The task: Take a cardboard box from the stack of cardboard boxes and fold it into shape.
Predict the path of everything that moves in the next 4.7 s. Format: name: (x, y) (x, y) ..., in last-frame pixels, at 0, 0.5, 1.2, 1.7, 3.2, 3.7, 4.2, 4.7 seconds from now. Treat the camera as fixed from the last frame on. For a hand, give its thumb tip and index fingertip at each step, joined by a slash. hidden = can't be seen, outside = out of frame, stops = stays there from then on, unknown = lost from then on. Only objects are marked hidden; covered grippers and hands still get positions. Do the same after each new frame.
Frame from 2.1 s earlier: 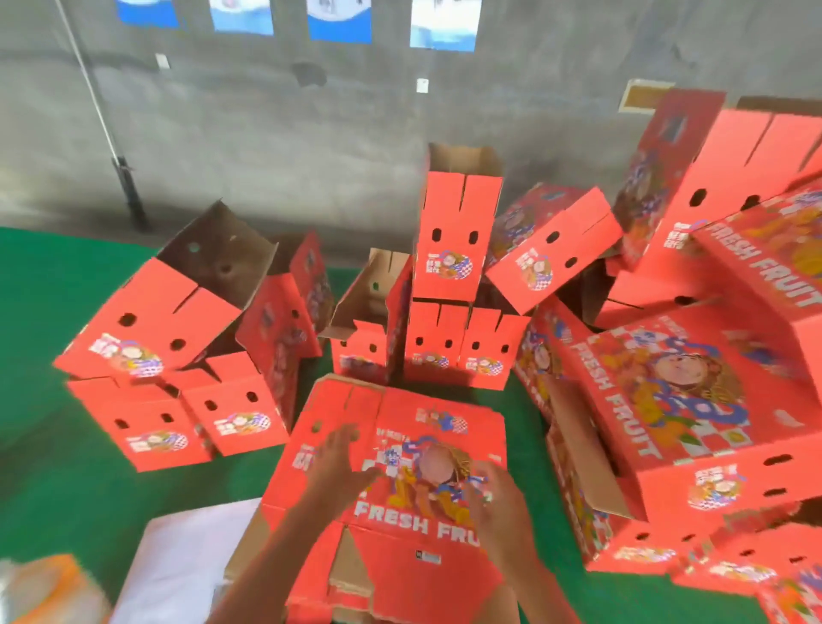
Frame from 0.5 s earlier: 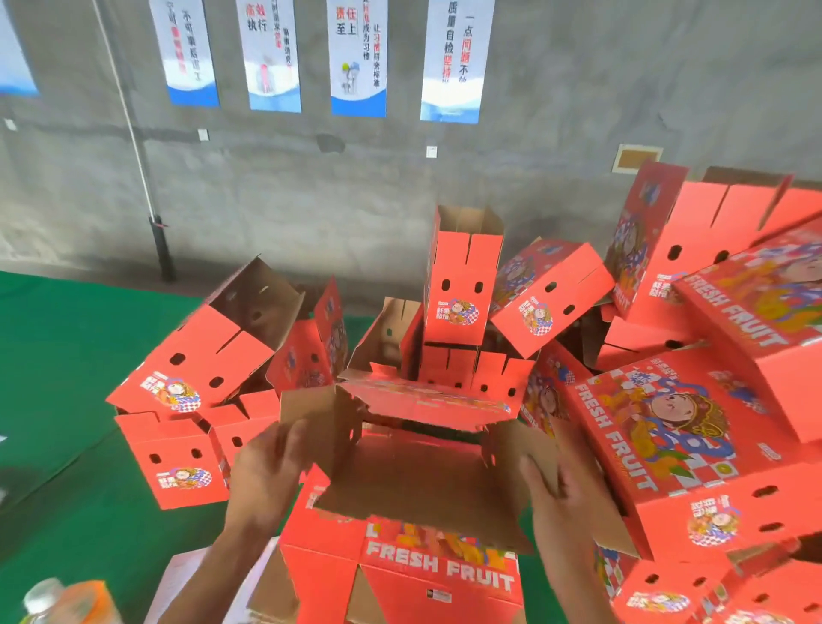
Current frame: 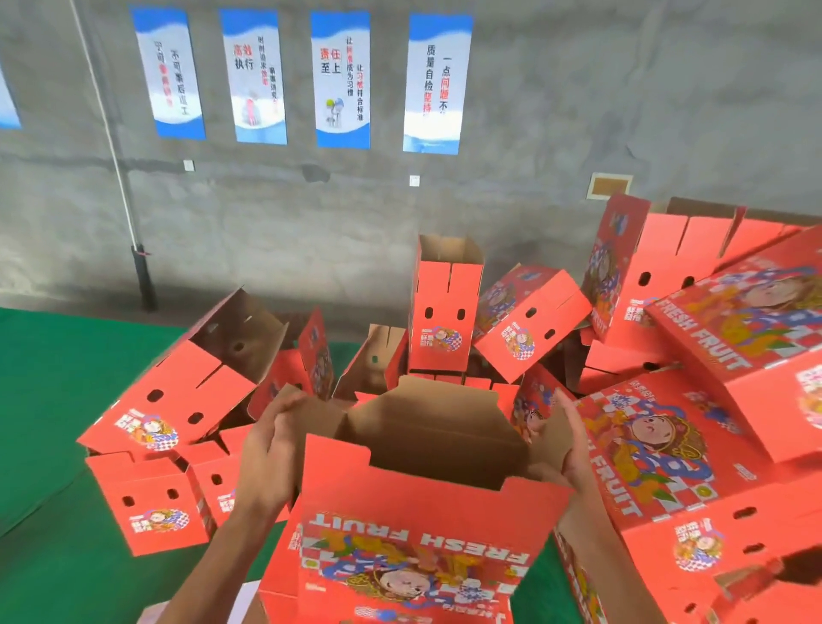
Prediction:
red Fresh Fruit cardboard box: (421, 515) (435, 500) (457, 488) (454, 509) (284, 283) (332, 294) (334, 331) (332, 335)
left hand: (296, 405)/(323, 400) (340, 423)/(302, 377) (417, 452)/(429, 397) (411, 431)/(414, 404) (170, 266)/(173, 250) (259, 293)/(272, 287) (289, 309)/(289, 299) (352, 431)/(356, 410)

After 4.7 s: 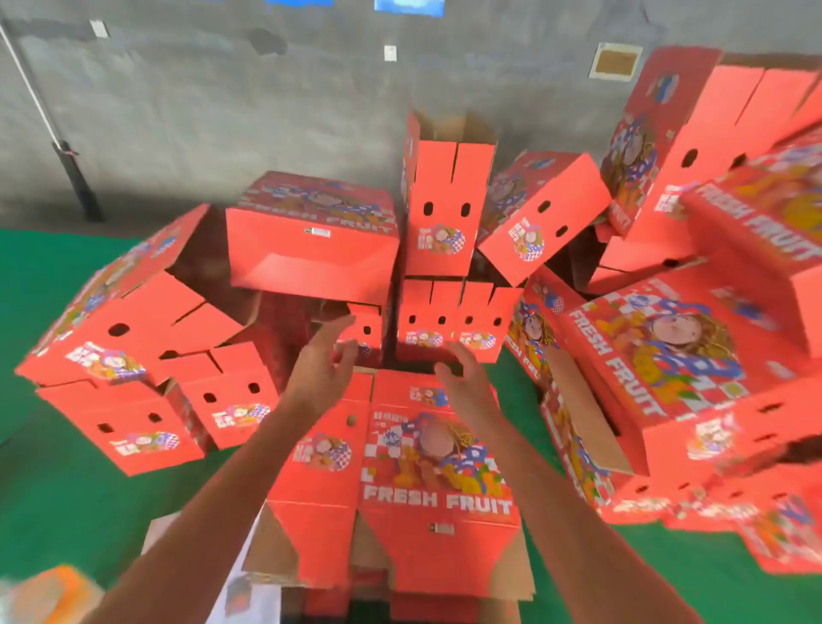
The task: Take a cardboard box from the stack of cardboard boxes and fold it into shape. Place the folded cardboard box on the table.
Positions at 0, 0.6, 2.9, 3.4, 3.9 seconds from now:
red Fresh Fruit cardboard box: (398, 476) (398, 483) (439, 439) (487, 425) (502, 441)
left hand: (352, 345)/(354, 322) (370, 518)/(315, 468) unknown
right hand: (439, 366)/(444, 345) (493, 518)/(507, 502) (560, 357)/(569, 334) (591, 328)/(564, 325) (583, 353)/(554, 340)

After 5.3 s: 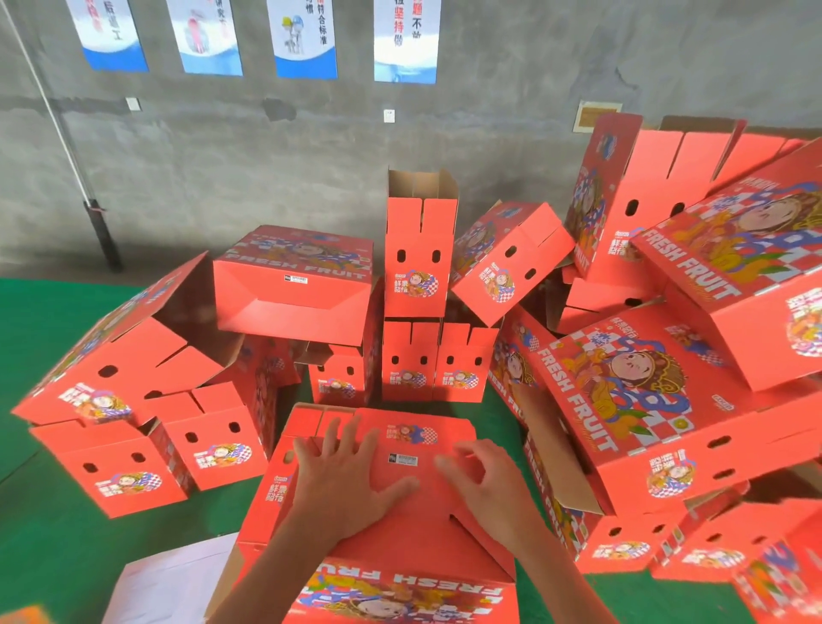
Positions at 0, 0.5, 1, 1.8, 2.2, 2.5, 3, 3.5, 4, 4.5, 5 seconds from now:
red Fresh Fruit cardboard box: (398, 534) (394, 542) (384, 385) (269, 194) (298, 225) (291, 225) (287, 230) stops
red Fresh Fruit cardboard box: (379, 428) (379, 428) (379, 428) (379, 428) (379, 428) (379, 428) (379, 428) (361, 517) (367, 514) (373, 501) (373, 454)
left hand: (411, 472)/(376, 422) (354, 444)/(313, 442) (264, 281)/(228, 272) (152, 130)/(144, 124) (237, 188)/(218, 169) (271, 197)/(256, 176) (318, 428)/(309, 405) (340, 574)/(292, 505) (327, 564)/(250, 561) (276, 575)/(274, 571) (232, 415)/(232, 408)

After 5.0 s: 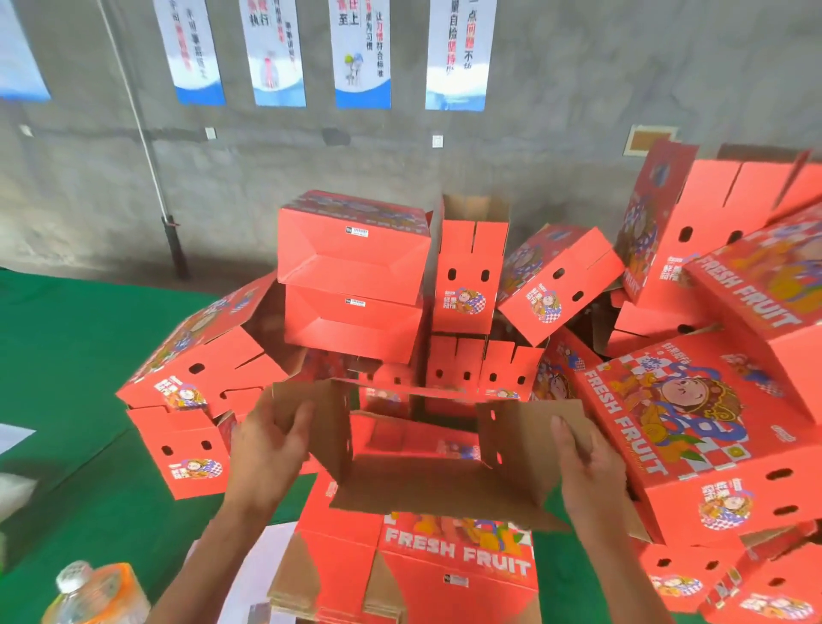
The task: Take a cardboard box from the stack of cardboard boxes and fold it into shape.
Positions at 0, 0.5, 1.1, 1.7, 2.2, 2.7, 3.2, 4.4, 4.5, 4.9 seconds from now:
red Fresh Fruit cardboard box: (430, 450) (436, 466) (437, 444) (443, 443) (440, 444) (441, 464) (439, 422) (359, 173) stops
left hand: (308, 407)/(307, 401) (309, 377)/(327, 369) (370, 417)/(333, 347) (391, 409)/(415, 365) (380, 410)/(377, 335) (408, 424)/(387, 366) (379, 356)/(345, 370) (291, 130)/(271, 105) (291, 137)/(270, 109) (320, 161)/(288, 113)
right hand: (561, 420)/(561, 414) (548, 402)/(541, 387) (530, 387)/(534, 388) (529, 350)/(515, 350) (491, 399)/(499, 352) (458, 441)/(474, 385) (527, 361)/(508, 389) (435, 177)/(437, 174) (429, 184)/(433, 174) (425, 200)/(450, 170)

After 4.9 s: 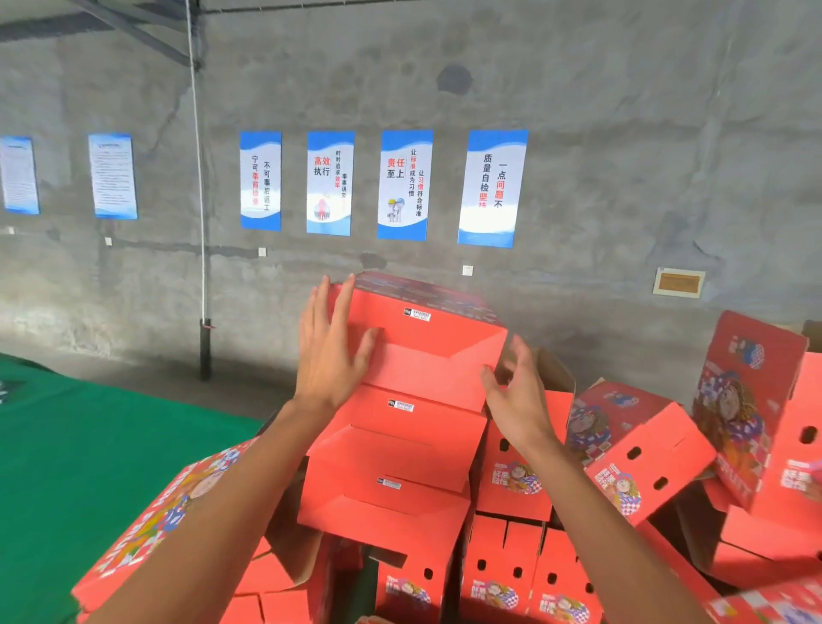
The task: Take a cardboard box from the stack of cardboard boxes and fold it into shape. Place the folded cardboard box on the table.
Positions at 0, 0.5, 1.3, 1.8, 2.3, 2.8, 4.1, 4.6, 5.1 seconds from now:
left hand: (373, 328)/(348, 280) (468, 609)/(457, 550) outside outside outside/(353, 612) (359, 598)/(381, 595) outside outside/(458, 594) (440, 606)/(380, 583)
right hand: (485, 372)/(512, 339) outside/(540, 579) outside outside outside outside outside/(601, 606) outside outside

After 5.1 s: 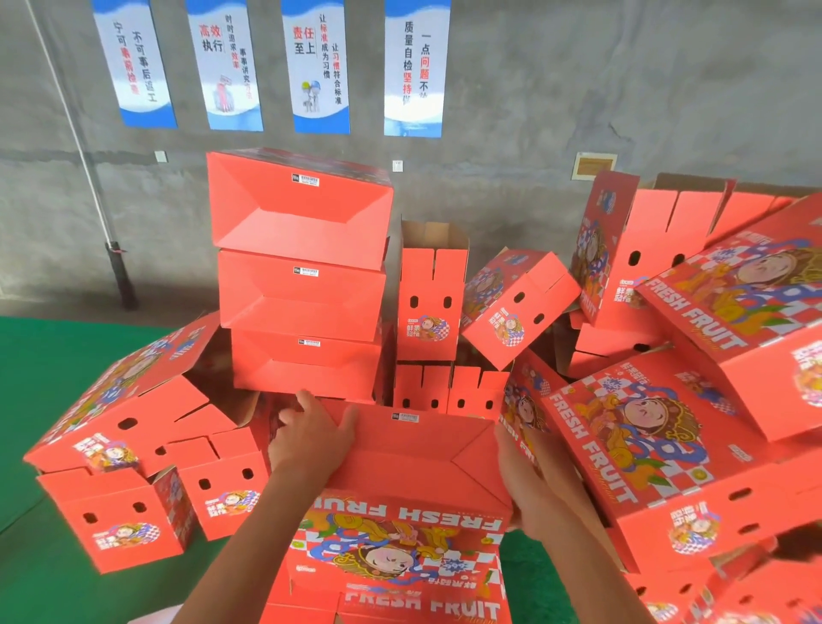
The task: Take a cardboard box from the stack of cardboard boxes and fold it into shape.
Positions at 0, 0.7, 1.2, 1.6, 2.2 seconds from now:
red Fresh Fruit cardboard box: (405, 489) (557, 186) outside (336, 98) (384, 161)
left hand: (353, 407)/(307, 404) (463, 93)/(404, 101) outside (263, 31)/(223, 6) (316, 124)/(265, 88)
right hand: (495, 418)/(473, 453) (753, 97)/(702, 209) outside (420, 87)/(418, 95) (453, 145)/(489, 140)

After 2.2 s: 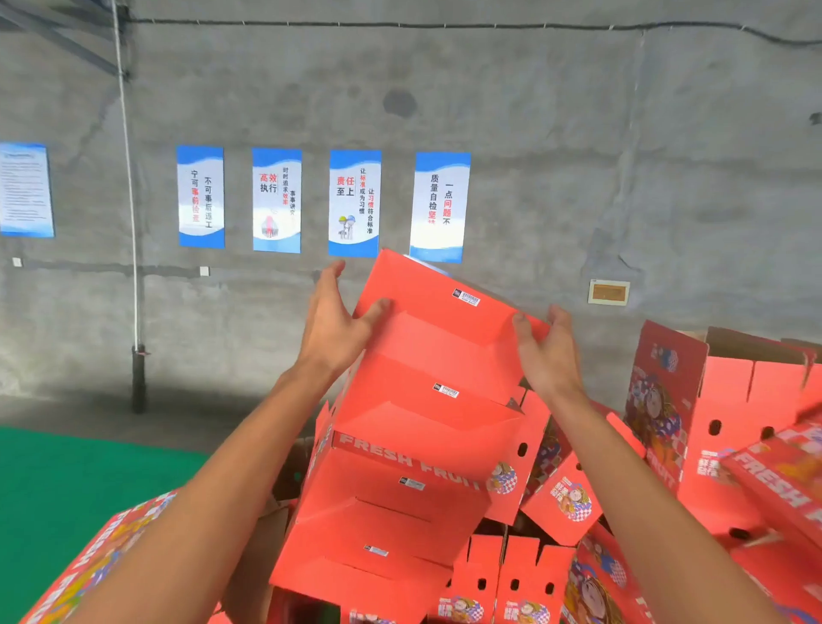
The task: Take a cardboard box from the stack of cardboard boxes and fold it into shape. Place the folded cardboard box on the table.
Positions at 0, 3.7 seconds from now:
red Fresh Fruit cardboard box: (450, 328) outside
left hand: (389, 298)/(341, 262) outside
right hand: (519, 315)/(551, 307) outside

